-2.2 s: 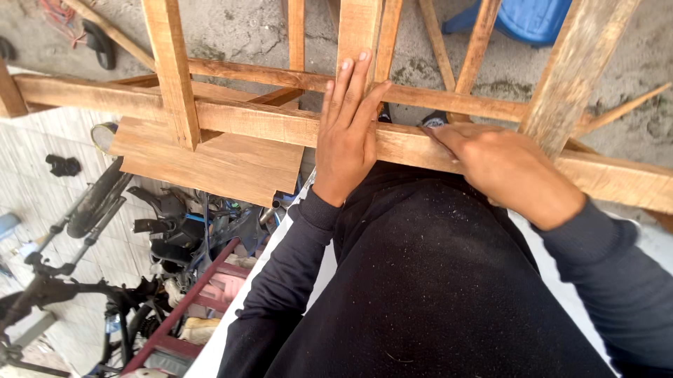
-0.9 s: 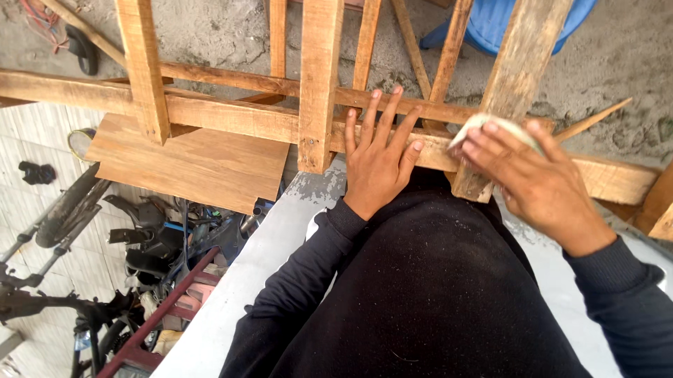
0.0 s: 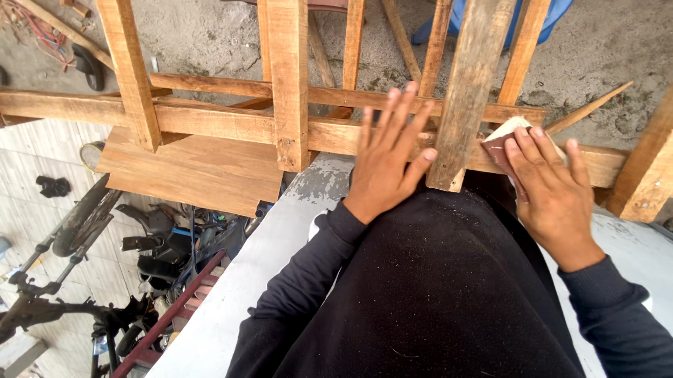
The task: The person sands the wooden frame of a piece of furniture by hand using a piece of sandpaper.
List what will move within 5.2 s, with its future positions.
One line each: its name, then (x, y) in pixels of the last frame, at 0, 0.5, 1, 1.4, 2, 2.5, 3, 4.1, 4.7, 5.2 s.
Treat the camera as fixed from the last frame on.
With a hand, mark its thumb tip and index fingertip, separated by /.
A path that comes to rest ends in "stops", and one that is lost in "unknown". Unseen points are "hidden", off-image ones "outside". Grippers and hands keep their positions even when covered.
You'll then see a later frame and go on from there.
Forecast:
folded piece of sandpaper: (511, 142) (530, 132) (503, 134) (505, 135) (643, 152) outside (636, 186) (653, 161) (650, 186) (644, 183)
left hand: (431, 149)/(427, 101) (465, 160)/(477, 114) (412, 142)/(423, 111) (414, 141)/(420, 112) (567, 186)/(564, 139) (571, 179)/(573, 140) (567, 175)/(570, 137) (632, 227)/(618, 177) (647, 233)/(622, 189) (647, 229)/(621, 188)
right hand: (507, 171)/(501, 141) (518, 163)/(532, 135) (491, 165)/(499, 139) (498, 172)/(492, 143) (642, 205)/(611, 173) outside/(658, 190) (660, 216)/(628, 207) outside/(649, 186) outside/(654, 203) outside/(652, 202)

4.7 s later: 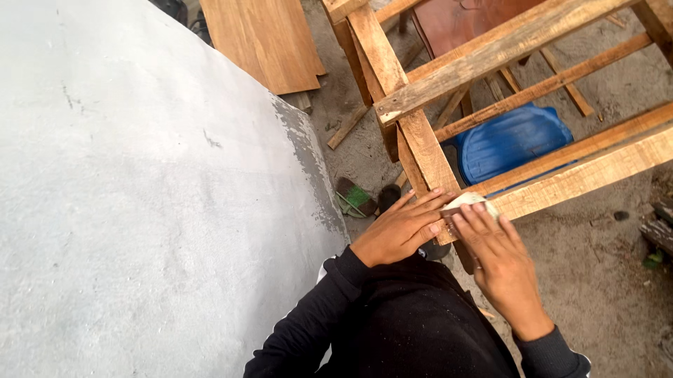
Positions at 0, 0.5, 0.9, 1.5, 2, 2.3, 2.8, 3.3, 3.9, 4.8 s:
folded piece of sandpaper: (466, 207) (465, 206) (467, 203) (481, 198) (493, 193) (490, 192) (472, 198) (493, 187) (484, 195) (493, 194)
left hand: (438, 228)/(452, 207) (439, 232)/(451, 211) (441, 232)/(453, 208) (443, 230)/(438, 197) (449, 225)/(434, 191) (449, 226)/(438, 191) (446, 229)/(439, 194) (448, 232)/(440, 197) (451, 229)/(442, 194) (456, 224)/(448, 189)
right hand: (476, 244)/(458, 215) (466, 243)/(458, 215) (476, 240)/(462, 212) (472, 240)/(460, 207) (479, 233)/(469, 201) (479, 229)/(469, 198) (456, 238)/(448, 205) (486, 222)/(471, 193) (477, 238)/(464, 207) (491, 232)/(480, 200)

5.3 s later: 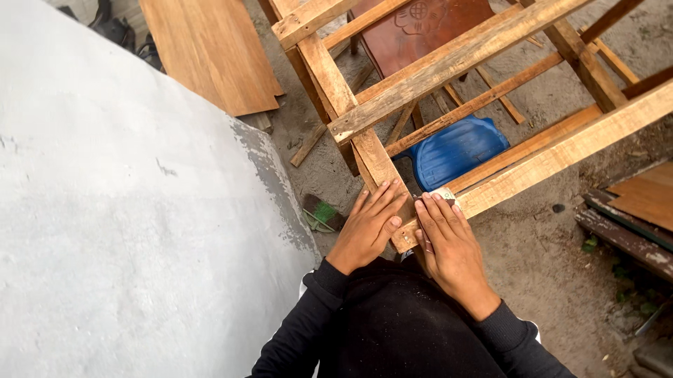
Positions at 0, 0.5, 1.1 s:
left hand: (398, 217)/(405, 193) (394, 215)/(403, 187) (399, 204)/(406, 176)

